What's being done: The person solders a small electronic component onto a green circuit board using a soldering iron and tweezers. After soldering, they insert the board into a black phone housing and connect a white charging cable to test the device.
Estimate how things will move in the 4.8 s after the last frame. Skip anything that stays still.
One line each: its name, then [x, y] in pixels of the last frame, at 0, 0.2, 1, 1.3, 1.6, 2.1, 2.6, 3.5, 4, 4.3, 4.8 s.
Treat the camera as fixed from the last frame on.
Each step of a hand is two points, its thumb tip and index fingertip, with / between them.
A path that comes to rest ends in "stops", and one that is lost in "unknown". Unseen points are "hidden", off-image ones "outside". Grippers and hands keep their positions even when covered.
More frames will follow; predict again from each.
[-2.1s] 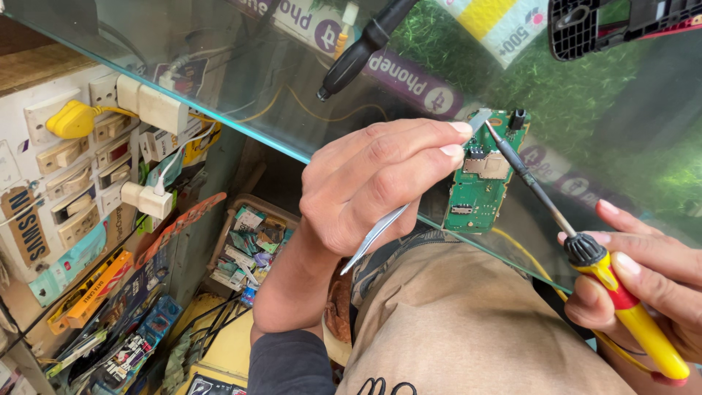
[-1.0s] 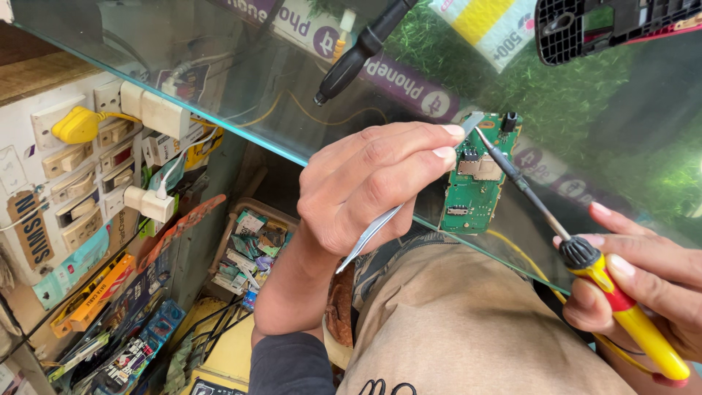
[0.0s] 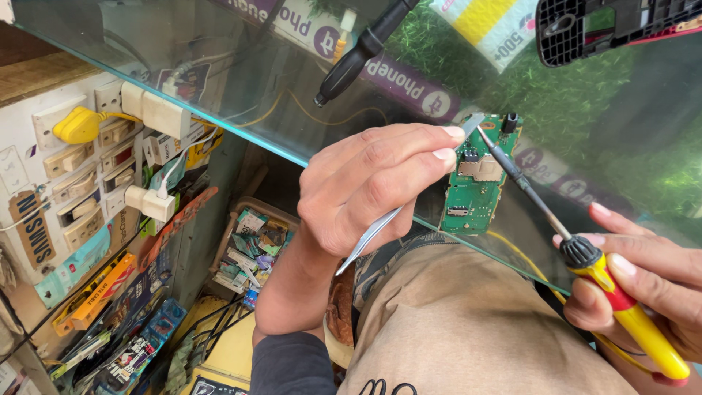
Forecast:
yellow and red soldering iron: [579, 253] [577, 251] [578, 250] [577, 251] [575, 248] [563, 258] [618, 278] [574, 257] [573, 252] [582, 248] [593, 247]
left hand: [420, 150]/[444, 149] [420, 151]/[444, 148] [423, 147]/[443, 149] [425, 151]/[442, 150] [428, 148]/[443, 150] [431, 145]/[431, 151] [430, 143]/[429, 151] [426, 153]/[444, 148] stops
right hand: [607, 266]/[599, 252] [608, 265]/[599, 252] [605, 265]/[602, 256] [601, 262]/[602, 253] [588, 275]/[597, 268] [560, 289]/[606, 268] [637, 320]/[681, 285] [553, 291]/[603, 272] [556, 289]/[603, 267] [566, 288]/[616, 261] [571, 286]/[624, 248]

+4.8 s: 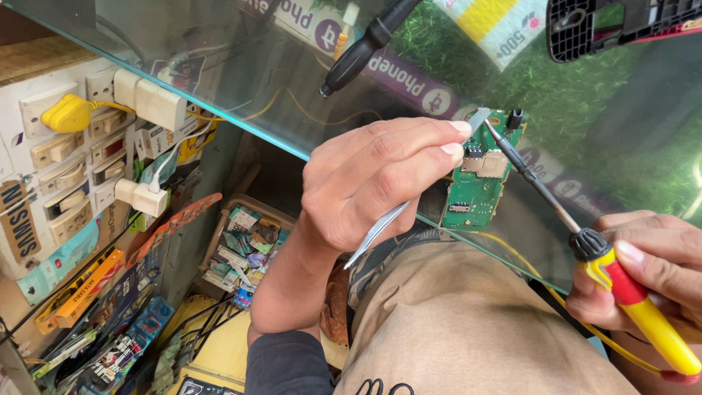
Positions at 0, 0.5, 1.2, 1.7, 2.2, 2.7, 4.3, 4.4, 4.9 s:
right hand: [567, 284]/[620, 246] [574, 270]/[623, 244] [571, 278]/[616, 261] [575, 278]/[602, 282] [574, 275]/[603, 282] [574, 275]/[602, 280] [571, 285]/[608, 261] [577, 279]/[626, 254] [576, 281]/[630, 253]

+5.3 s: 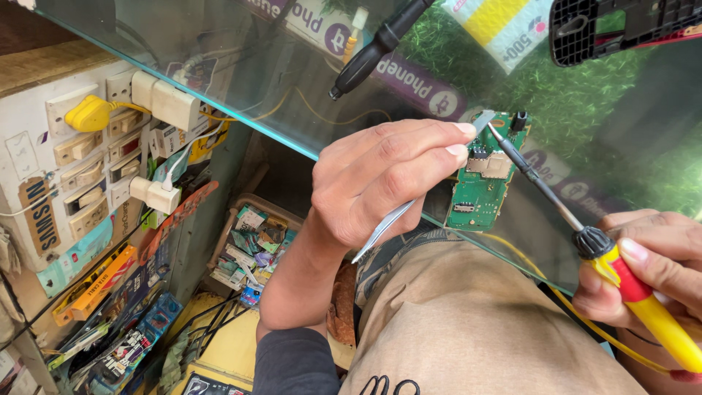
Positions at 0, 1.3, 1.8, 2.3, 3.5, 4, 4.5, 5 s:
yellow and red soldering iron: [592, 242] [595, 243] [595, 244] [588, 238] [655, 191] [653, 186] [663, 182] [652, 182]
metal tweezers: [415, 197] [414, 197] [415, 198] [412, 190] [447, 226] [457, 198] [392, 124] [428, 81]
green circuit board: [485, 172] [485, 172] [485, 172] [485, 172] [483, 163] [485, 133] [488, 152] [488, 152]
left hand: [440, 149]/[456, 144] [438, 148]/[456, 144] [439, 147]/[455, 144] [437, 145]/[455, 144] [462, 226]/[430, 218] [495, 199]/[445, 197] [405, 148]/[427, 142] [483, 102]/[473, 66]
right hand: [579, 279]/[620, 258] [580, 278]/[639, 247] [580, 281]/[639, 252] [575, 268]/[632, 241] [656, 214]/outside [661, 208]/outside [669, 205]/outside [652, 209]/[694, 192]

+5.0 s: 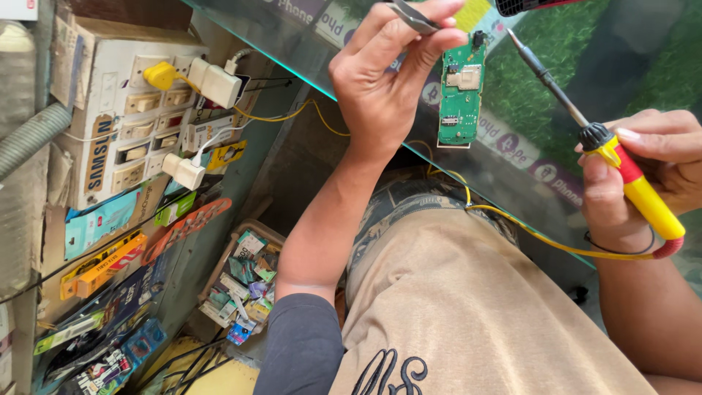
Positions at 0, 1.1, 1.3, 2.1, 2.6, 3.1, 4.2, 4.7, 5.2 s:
yellow and red soldering iron: [596, 137] [588, 160] [581, 160] [566, 161] [563, 155] [574, 142] [591, 144] stops
metal tweezers: [417, 18] [440, 53] [446, 53] [462, 67] [463, 70] [463, 70] [463, 76] stops
left hand: [454, 35]/[445, 2] [439, 44]/[448, 26] [450, 40]/[453, 24] [439, 61]/[457, 29] [439, 59]/[459, 30] [440, 61]/[459, 35] [440, 66]/[462, 30] [447, 60]/[462, 32] [450, 58]/[461, 30]
right hand: [599, 158]/[628, 142] [582, 201]/[624, 145] [569, 200]/[610, 149] [555, 189]/[595, 157] [552, 187]/[587, 155] [578, 175]/[601, 142] [603, 168]/[586, 171] stops

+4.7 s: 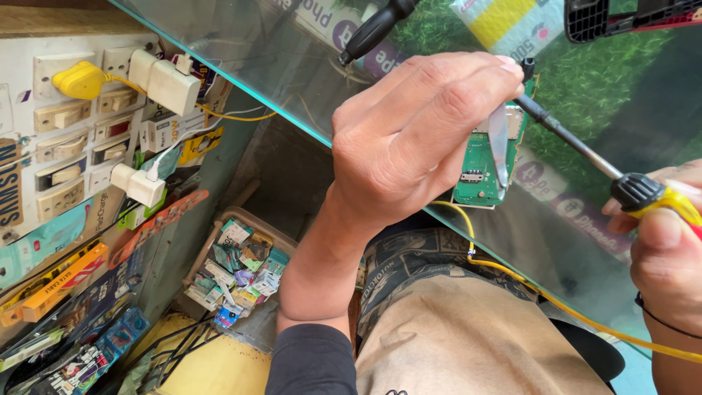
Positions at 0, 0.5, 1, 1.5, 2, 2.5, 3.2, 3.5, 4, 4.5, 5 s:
yellow and red soldering iron: [636, 192] [635, 189] [632, 190] [633, 190] [636, 195] [635, 193] [632, 193] [628, 195] [627, 193] stops
metal tweezers: [498, 129] [497, 131] [496, 131] [493, 132] [491, 132] [490, 132] [488, 132] stops
right hand: [655, 232]/[627, 216] [654, 232]/[628, 216] [645, 228]/[627, 214] [651, 235]/[632, 215] [649, 230]/[632, 213] [652, 237]/[641, 202] [648, 234]/[635, 203] [641, 232]/[639, 204] [643, 239]/[662, 203] [640, 244]/[664, 201] [636, 236]/[655, 203]

